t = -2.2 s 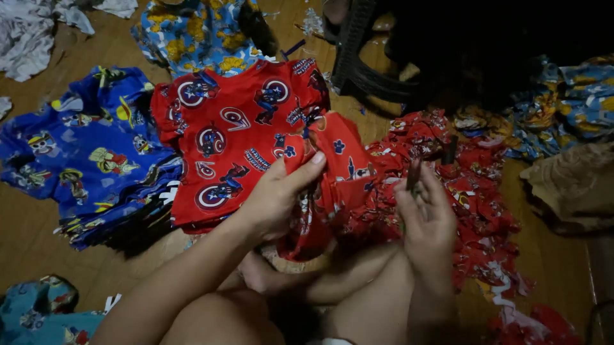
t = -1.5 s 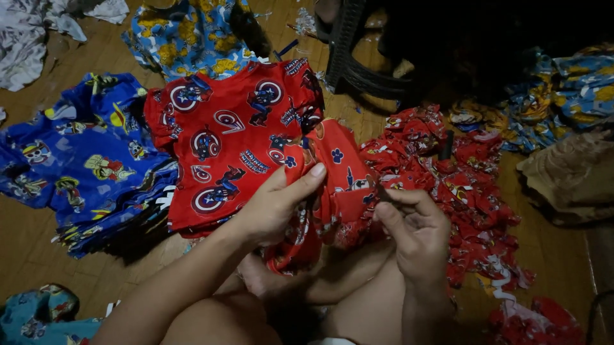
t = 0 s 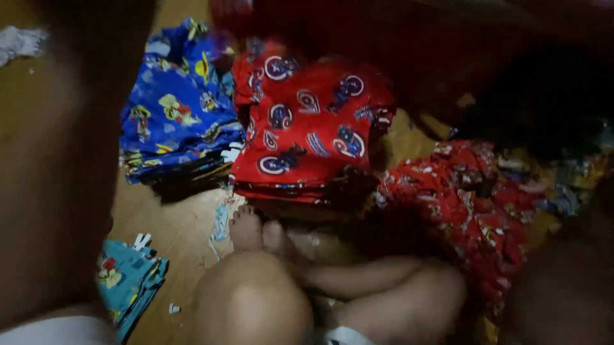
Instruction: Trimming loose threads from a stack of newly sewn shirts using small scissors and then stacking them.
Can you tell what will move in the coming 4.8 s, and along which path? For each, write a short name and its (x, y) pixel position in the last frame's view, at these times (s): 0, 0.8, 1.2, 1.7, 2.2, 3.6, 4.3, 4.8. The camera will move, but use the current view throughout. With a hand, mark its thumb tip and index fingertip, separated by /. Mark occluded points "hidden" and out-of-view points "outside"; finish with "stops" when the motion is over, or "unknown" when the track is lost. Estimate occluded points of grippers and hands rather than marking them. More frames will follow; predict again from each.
red cartoon puppy print shirt: (384, 34) (394, 4) (314, 131) (309, 133) (318, 124) (306, 116) stops
red cartoon puppy print shirt: hidden hidden hidden hidden hidden (510, 169) (571, 230) (443, 283)
right hand: (567, 65)/(592, 83) outside (376, 220)/(383, 174) (379, 95)/(373, 62) (368, 76)/(362, 43) (589, 156)/(582, 152) outside (511, 254)/(502, 255)

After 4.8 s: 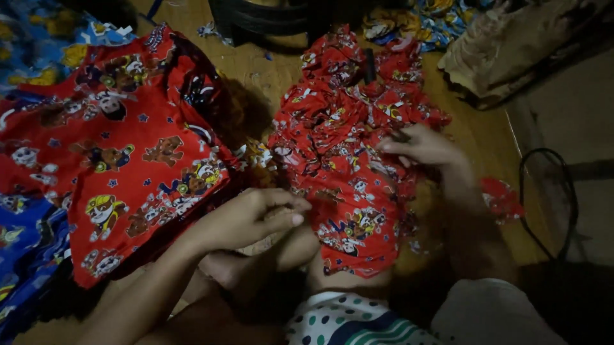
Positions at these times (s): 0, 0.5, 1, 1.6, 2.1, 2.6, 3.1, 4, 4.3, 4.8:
small green-handled thread scissors: hidden (366, 137) (357, 169) (351, 165) (340, 163) (327, 160) (310, 187) (358, 149) (354, 157) (347, 170)
red cartoon puppy print shirt: (357, 211) (353, 207) (298, 218) (296, 217) (297, 218) (222, 185) (237, 212) (274, 189) (272, 243) (279, 209)
left hand: (296, 221)/(304, 215) (296, 190)/(300, 167) (314, 213)/(303, 191) (294, 212)/(294, 196) (243, 214)/(234, 254) (233, 181)/(232, 162) (241, 189)/(240, 171) (254, 201)/(252, 206) (228, 206)/(249, 248) (243, 210)/(250, 223)
right hand: (386, 147)/(383, 150) (348, 163)/(349, 150) (326, 200)/(327, 183) (314, 194)/(328, 176) (323, 158)/(306, 157) (319, 180)/(311, 133) (311, 209)/(296, 183) (331, 156)/(334, 151) (342, 149)/(342, 126) (325, 203)/(315, 179)

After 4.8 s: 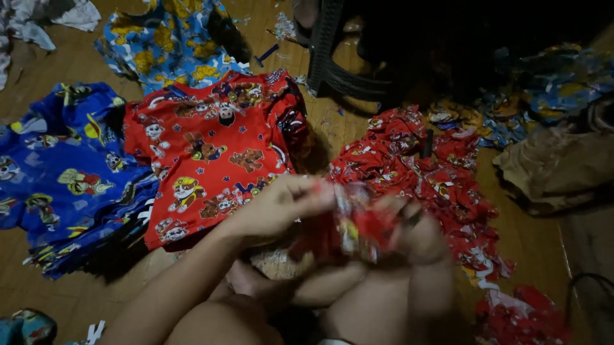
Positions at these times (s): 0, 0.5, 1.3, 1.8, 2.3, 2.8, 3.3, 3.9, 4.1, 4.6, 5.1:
small green-handled thread scissors: (411, 212) (405, 211) (395, 208) (374, 211) (345, 133) hidden hidden outside outside hidden hidden
red cartoon puppy print shirt: (350, 220) (354, 229) (323, 185) (324, 195) (212, 165) (215, 160) (165, 76) (181, 109) (134, 31) (207, 152) (229, 151)
left hand: (331, 207)/(330, 220) (335, 240)/(315, 244) (313, 191)/(320, 194) (324, 212)/(313, 223) (149, 158)/(141, 137) (175, 230)/(167, 223) outside outside outside (114, 204)/(119, 192) (195, 121)/(181, 121)
right hand: (383, 233)/(379, 211) (390, 198)/(355, 197) (375, 222)/(391, 185) (353, 220)/(361, 187) (322, 142)/(325, 128) (284, 209)/(274, 195) (387, 52)/(391, 24) outside outside (300, 187)/(301, 161) (261, 96)/(252, 77)

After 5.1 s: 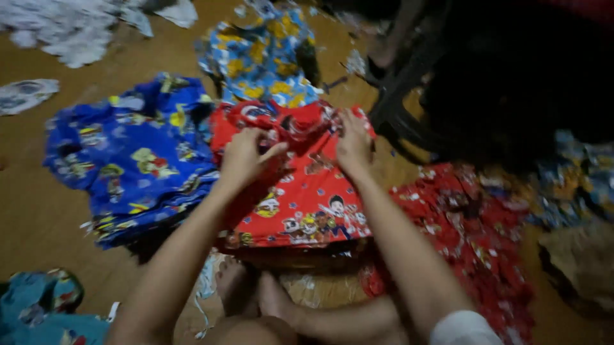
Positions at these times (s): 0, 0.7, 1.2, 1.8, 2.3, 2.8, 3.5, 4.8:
small green-handled thread scissors: hidden hidden (513, 193) hidden hidden hidden (467, 284) (481, 282)
red cartoon puppy print shirt: hidden hidden (455, 210) (495, 278) outside outside (401, 305) (400, 269)
left hand: (283, 146)/(267, 142) (204, 125)/(201, 123) (360, 190)/(363, 188) (416, 215)/(417, 231) (406, 219)/(405, 221) (404, 246)/(404, 240) (421, 269)/(414, 276) (390, 220)/(396, 224)
right hand: (343, 133)/(339, 113) (430, 176)/(438, 164) (511, 174)/(510, 176) outside (411, 284)/(412, 278) (378, 322)/(374, 307) (430, 293)/(442, 276) (460, 285)/(475, 253)

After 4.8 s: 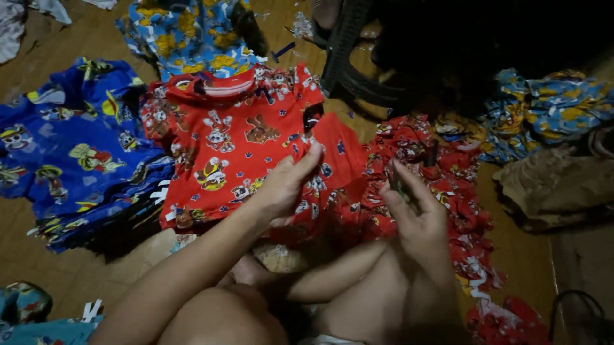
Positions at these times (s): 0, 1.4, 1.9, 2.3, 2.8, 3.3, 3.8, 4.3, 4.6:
small green-handled thread scissors: (401, 187) (400, 196) (404, 199) (402, 200) (404, 200) (402, 200) (403, 205) (392, 200) (393, 204)
red cartoon puppy print shirt: (326, 187) (330, 198) (332, 199) (336, 199) (337, 199) (332, 200) (328, 194) stops
left hand: (316, 148)/(328, 156) (318, 155)/(330, 168) (322, 160)/(319, 185) (326, 160)/(320, 189) (326, 160)/(317, 193) (324, 163)/(328, 182) (326, 152)/(328, 157) (322, 160)/(329, 169) (322, 156)/(326, 164)
right hand: (384, 194)/(394, 163) (373, 198)/(393, 180) (377, 200)/(395, 180) (376, 202)/(395, 183) (377, 201)/(396, 182) (377, 203)/(394, 182) (379, 206)/(394, 184) (369, 198)/(378, 186) (363, 206)/(380, 185)

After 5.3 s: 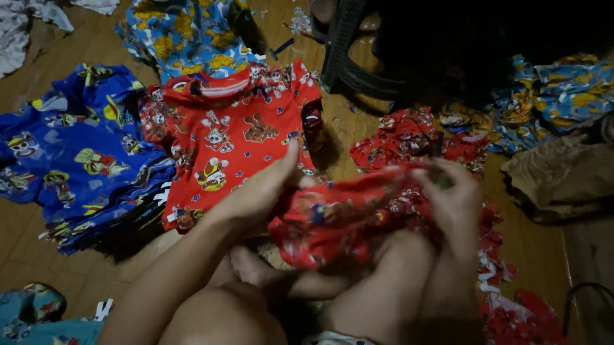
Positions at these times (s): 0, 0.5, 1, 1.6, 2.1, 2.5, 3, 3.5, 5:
small green-handled thread scissors: (440, 178) (421, 202) (376, 211) (381, 177) (385, 198) (386, 191) (381, 122) (311, 212) hidden
red cartoon puppy print shirt: (341, 216) (340, 226) (319, 198) (320, 190) (323, 191) (317, 189) (284, 168) (245, 143) outside
left hand: (296, 146)/(316, 210) (331, 206)/(324, 210) (316, 157)/(320, 150) (313, 142)/(325, 149) (315, 159)/(330, 169) (303, 166)/(315, 186) (217, 134)/(200, 103) (232, 222)/(213, 218) unknown
right hand: (411, 180)/(426, 167) (384, 209)/(385, 186) (347, 224)/(347, 208) (375, 194)/(383, 152) (350, 197)/(372, 170) (360, 189)/(379, 167) (356, 125)/(363, 100) (291, 216)/(302, 194) outside

